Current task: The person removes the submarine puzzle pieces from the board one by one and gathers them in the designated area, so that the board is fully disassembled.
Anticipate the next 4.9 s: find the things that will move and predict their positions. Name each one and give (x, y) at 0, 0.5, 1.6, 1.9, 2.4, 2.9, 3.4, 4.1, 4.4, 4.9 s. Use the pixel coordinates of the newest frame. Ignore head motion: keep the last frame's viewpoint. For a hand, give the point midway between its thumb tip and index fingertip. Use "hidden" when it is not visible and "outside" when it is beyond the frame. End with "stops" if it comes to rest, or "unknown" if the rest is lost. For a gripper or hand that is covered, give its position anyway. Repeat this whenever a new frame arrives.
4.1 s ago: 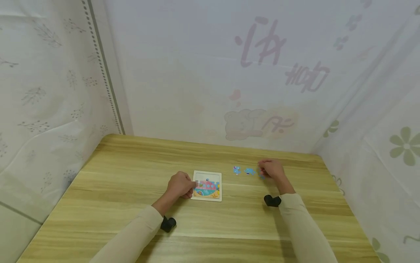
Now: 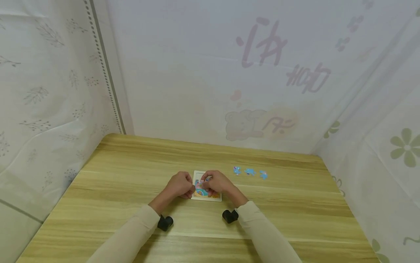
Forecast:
pink and blue submarine tail puzzle piece: (199, 183) (199, 184) (198, 183) (198, 184) (201, 181) (220, 176) (236, 180) stops
right hand: (197, 186) (196, 186) (197, 184) (196, 186) (199, 183) (218, 177) (232, 180) (236, 183) stops

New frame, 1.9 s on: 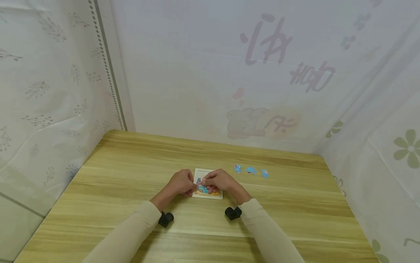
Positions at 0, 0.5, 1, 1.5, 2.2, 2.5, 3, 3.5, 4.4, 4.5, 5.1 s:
pink and blue submarine tail puzzle piece: (199, 182) (202, 179) (221, 175) (238, 179) (240, 180) stops
right hand: (197, 184) (200, 181) (220, 175) (234, 178) (237, 181) (237, 181) (237, 179) (226, 173) (204, 180) stops

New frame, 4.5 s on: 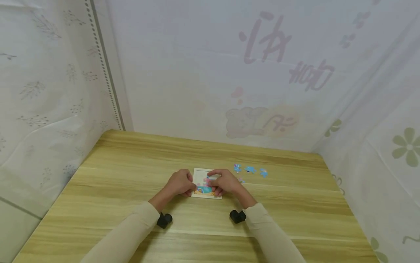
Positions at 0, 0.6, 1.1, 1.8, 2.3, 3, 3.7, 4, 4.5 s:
pink submarine body puzzle piece: (207, 182) (208, 181) (208, 181) (208, 181) (210, 181) (229, 178) (252, 180) stops
right hand: (202, 181) (203, 181) (203, 181) (202, 181) (205, 182) (225, 178) (249, 183) stops

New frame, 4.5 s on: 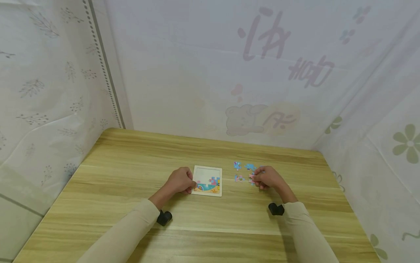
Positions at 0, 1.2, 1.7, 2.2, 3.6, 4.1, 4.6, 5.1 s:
right hand: (249, 178) (235, 171) (219, 178) (212, 182) (212, 183) (212, 186) stops

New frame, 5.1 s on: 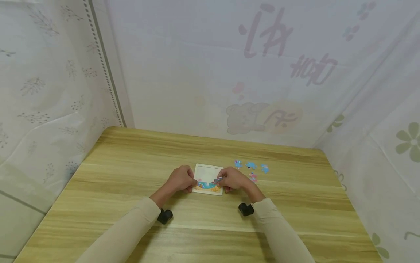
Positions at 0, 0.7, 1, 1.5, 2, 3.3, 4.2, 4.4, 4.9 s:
pink and blue submarine nose puzzle piece: (219, 179) (241, 171) (253, 168) (266, 173) (266, 177) stops
right hand: (213, 185) (237, 173) (249, 172) (261, 173) (263, 177) (264, 175) (232, 166) (224, 167) (206, 174)

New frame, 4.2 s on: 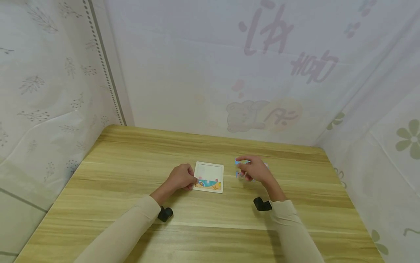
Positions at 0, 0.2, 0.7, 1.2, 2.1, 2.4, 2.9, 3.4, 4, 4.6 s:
orange and teal puzzle piece: (200, 183) (200, 183) (200, 183) (200, 183) (200, 181) (201, 182) (200, 181) (202, 181) (202, 181) (227, 182)
right hand: (232, 164) (224, 165) (206, 172) (198, 179) (197, 181) (199, 179) (194, 182) (199, 182) (199, 179) (224, 181)

